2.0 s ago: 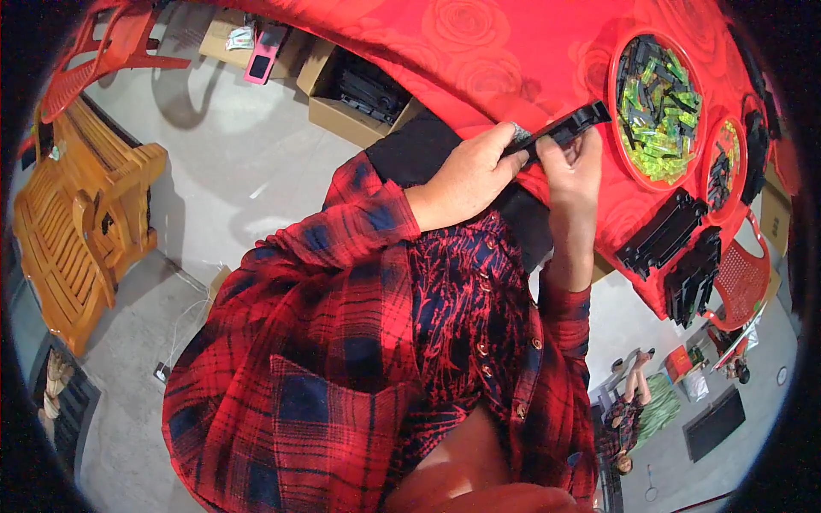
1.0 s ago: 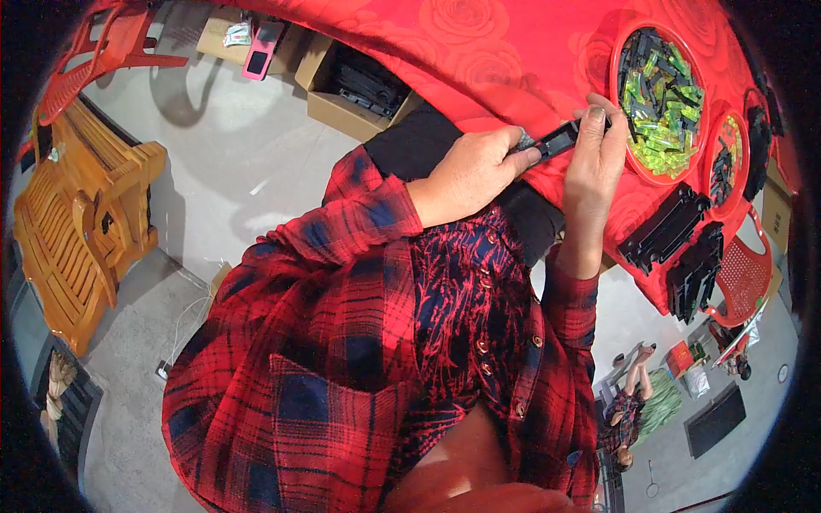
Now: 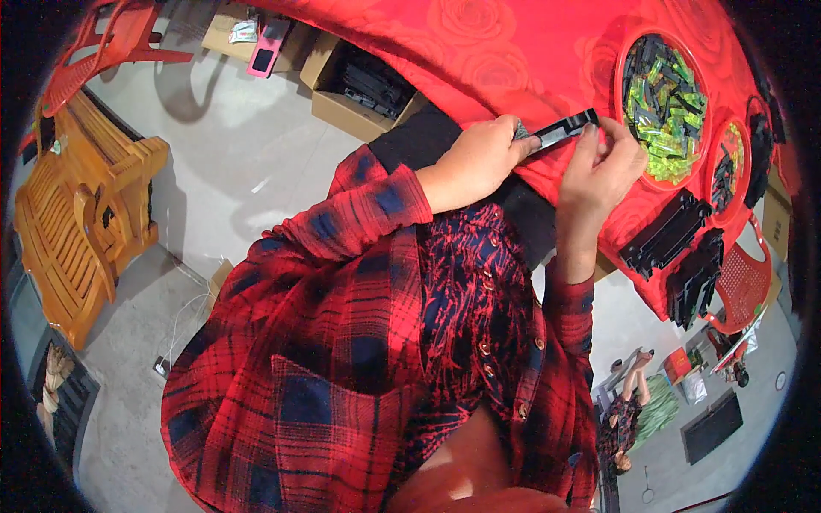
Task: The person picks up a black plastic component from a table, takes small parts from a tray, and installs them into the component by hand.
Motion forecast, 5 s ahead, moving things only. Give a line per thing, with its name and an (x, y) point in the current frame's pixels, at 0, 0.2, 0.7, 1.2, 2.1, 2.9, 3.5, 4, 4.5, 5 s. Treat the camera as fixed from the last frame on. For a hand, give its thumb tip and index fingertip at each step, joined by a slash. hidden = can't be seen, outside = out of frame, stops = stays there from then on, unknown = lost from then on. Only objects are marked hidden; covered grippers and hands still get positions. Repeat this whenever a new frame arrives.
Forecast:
long black plastic component: (536, 141) (533, 146) (531, 132) (530, 136) (521, 139) (522, 140) (523, 138) (524, 140) (520, 137) (530, 140)
left hand: (535, 146)/(513, 148) (532, 153)/(507, 139) (530, 142)/(507, 123) (515, 149)/(508, 124) (496, 159)/(501, 143) (504, 150)/(495, 148) (506, 149)/(496, 146) (511, 153)/(509, 154) (502, 148)/(493, 143) (512, 143)/(503, 143)
right hand: (591, 129)/(601, 121) (557, 137)/(559, 131) (552, 136)/(551, 134) (552, 133)/(550, 135) (544, 126)/(549, 131) (543, 121)/(550, 127) (546, 124)/(555, 129) (549, 123)/(555, 130) (537, 121)/(544, 127) (552, 119)/(559, 133)

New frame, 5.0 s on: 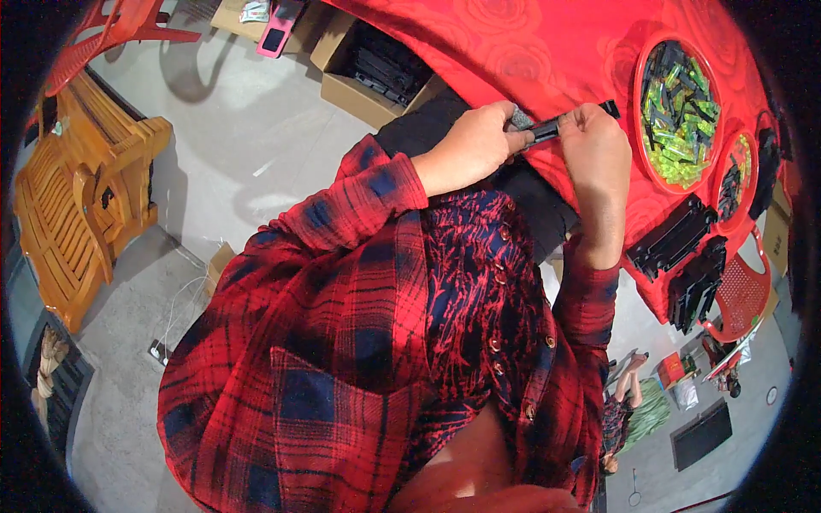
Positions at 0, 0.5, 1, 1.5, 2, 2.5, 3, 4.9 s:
long black plastic component: (544, 132) (544, 132) (545, 131) (546, 131) (541, 135) (545, 134) (545, 135) (557, 149)
left hand: (527, 134)/(517, 134) (529, 140)/(516, 136) (528, 141)/(526, 143) (525, 144)/(526, 143) (523, 144)/(532, 145) (526, 143)/(531, 149) (526, 145)/(528, 149) (540, 167)/(531, 161)
right hand: (568, 113)/(573, 127) (565, 141)/(562, 120) (552, 168)/(541, 133) (557, 161)/(546, 139) (558, 159)/(548, 148) (559, 152)/(549, 143) (558, 153)/(547, 141) (547, 146)/(581, 137)

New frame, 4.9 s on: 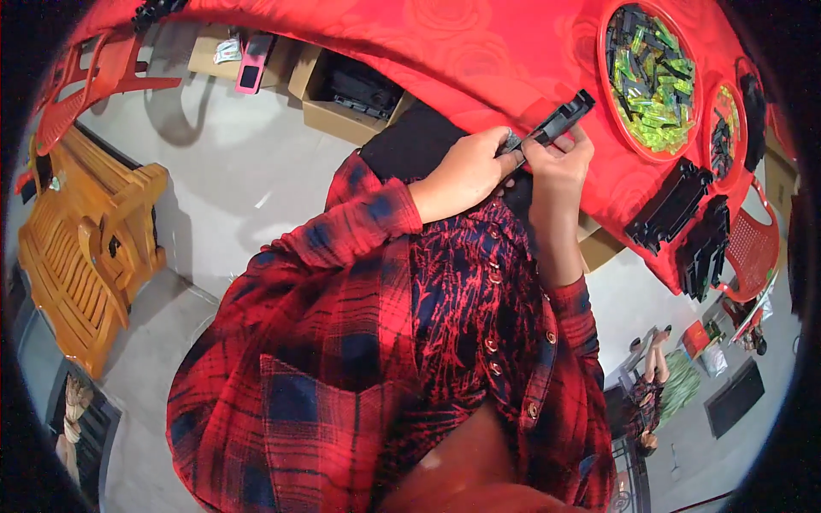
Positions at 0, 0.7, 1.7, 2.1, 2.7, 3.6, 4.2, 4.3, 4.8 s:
left hand: (521, 158)/(512, 154) (526, 161)/(513, 159) (525, 157)/(516, 144) (522, 155)/(517, 145) (530, 145)/(511, 143) (538, 148)/(533, 156) (536, 150)/(531, 152) (532, 146)/(525, 149) (528, 147)/(514, 147)
right hand: (525, 136)/(560, 121) (532, 143)/(560, 127) (548, 152)/(560, 126) (554, 147)/(551, 130) (568, 143)/(577, 119) (567, 137)/(593, 115) (561, 146)/(584, 128) (561, 143)/(582, 125) (556, 142)/(575, 130)

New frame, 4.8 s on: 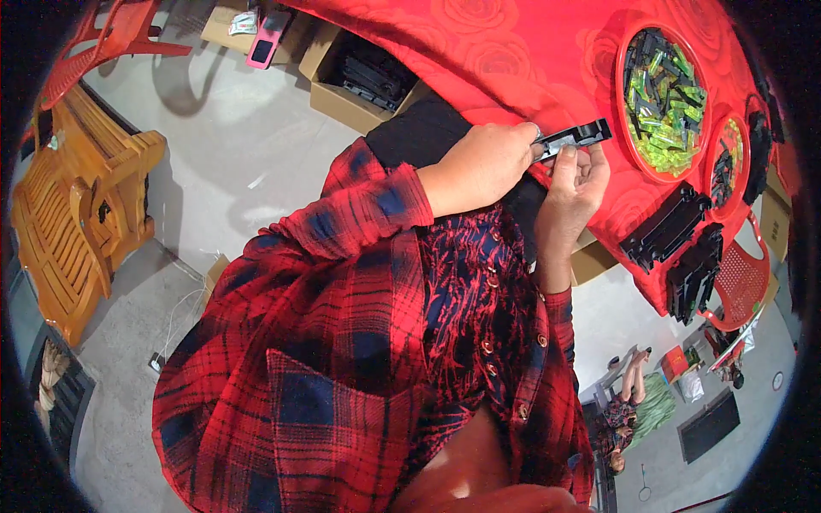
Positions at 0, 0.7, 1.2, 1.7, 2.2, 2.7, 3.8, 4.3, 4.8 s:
long black plastic component: (548, 149) (549, 133) (549, 135) (542, 127) (534, 103) (524, 119) (527, 145) (510, 133) (503, 110)
small dark strip: hidden hidden hidden hidden hidden hidden (604, 149) (571, 168) (546, 176)
left hand: (538, 150)/(524, 148) (527, 145)/(526, 131) (535, 151)/(532, 132) (547, 152)/(543, 123) (527, 125)/(527, 103) (514, 140)/(514, 118) (534, 180)/(540, 146) (546, 186)/(543, 136) (541, 154)/(544, 110)
right hand: (565, 148)/(585, 139) (561, 145)/(567, 143) (554, 144)/(561, 146) (642, 155)/(638, 152) (684, 103)/(683, 102) (635, 60)/(644, 69) (619, 142)/(613, 124) (581, 165)/(588, 134) (573, 179)/(578, 149)

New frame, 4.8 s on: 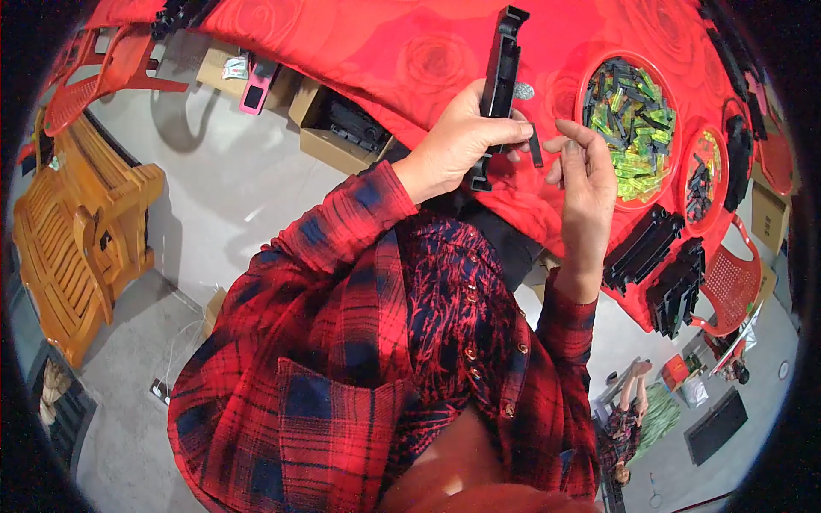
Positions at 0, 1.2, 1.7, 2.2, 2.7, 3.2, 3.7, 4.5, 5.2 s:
long black plastic component: (498, 99) (490, 111) (495, 117) (499, 114) (497, 122) (503, 137) (503, 145) (502, 147) (501, 139)
small dark strip: (535, 146) (532, 149) (530, 150) (528, 151) (531, 153) (527, 169) (535, 181) (556, 178) (531, 180)
left hand: (529, 128)/(528, 99) (519, 137)/(525, 107) (525, 147)/(533, 113) (527, 147)/(529, 113) (525, 148)/(531, 122) (526, 169)/(530, 142) (525, 176)/(530, 151) (526, 178)/(532, 154) (525, 176)/(540, 144)
right hand: (555, 145)/(557, 126) (538, 173)/(546, 161) (531, 174)/(540, 163) (534, 176)/(538, 171) (543, 176)/(536, 169) (536, 172)/(538, 148) (548, 170)/(544, 167) (559, 194)/(568, 186) (525, 212)/(521, 199)

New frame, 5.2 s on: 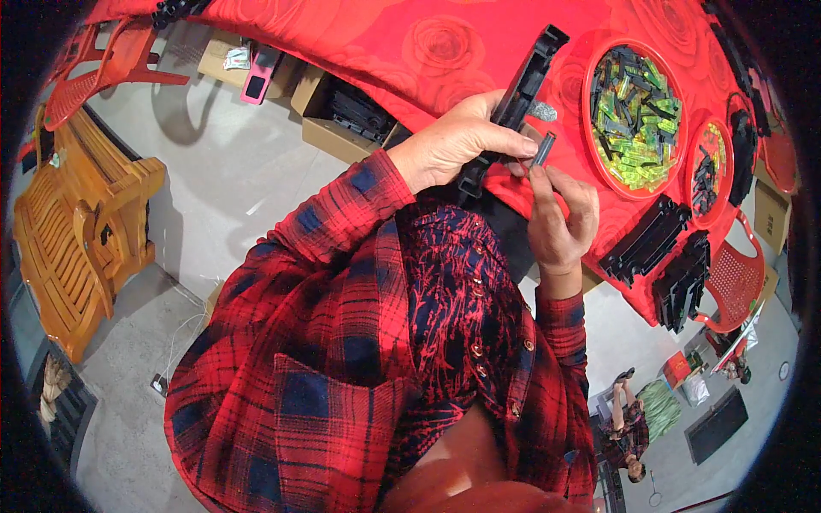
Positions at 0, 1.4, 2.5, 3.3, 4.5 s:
long black plastic component: (511, 112) (513, 131) (515, 150) (508, 158) (507, 159)
small dark strip: (541, 153) (524, 167) (515, 147) (509, 154) hidden
left hand: (536, 147)/(549, 118) (533, 164)/(531, 139) (505, 127)/(531, 148) (491, 171)/(505, 172) (497, 171)/(485, 168)
right hand: (536, 186)/(533, 170) (532, 182)/(531, 161) (531, 131)/(533, 133) (526, 136)/(533, 141) (523, 142)/(527, 146)

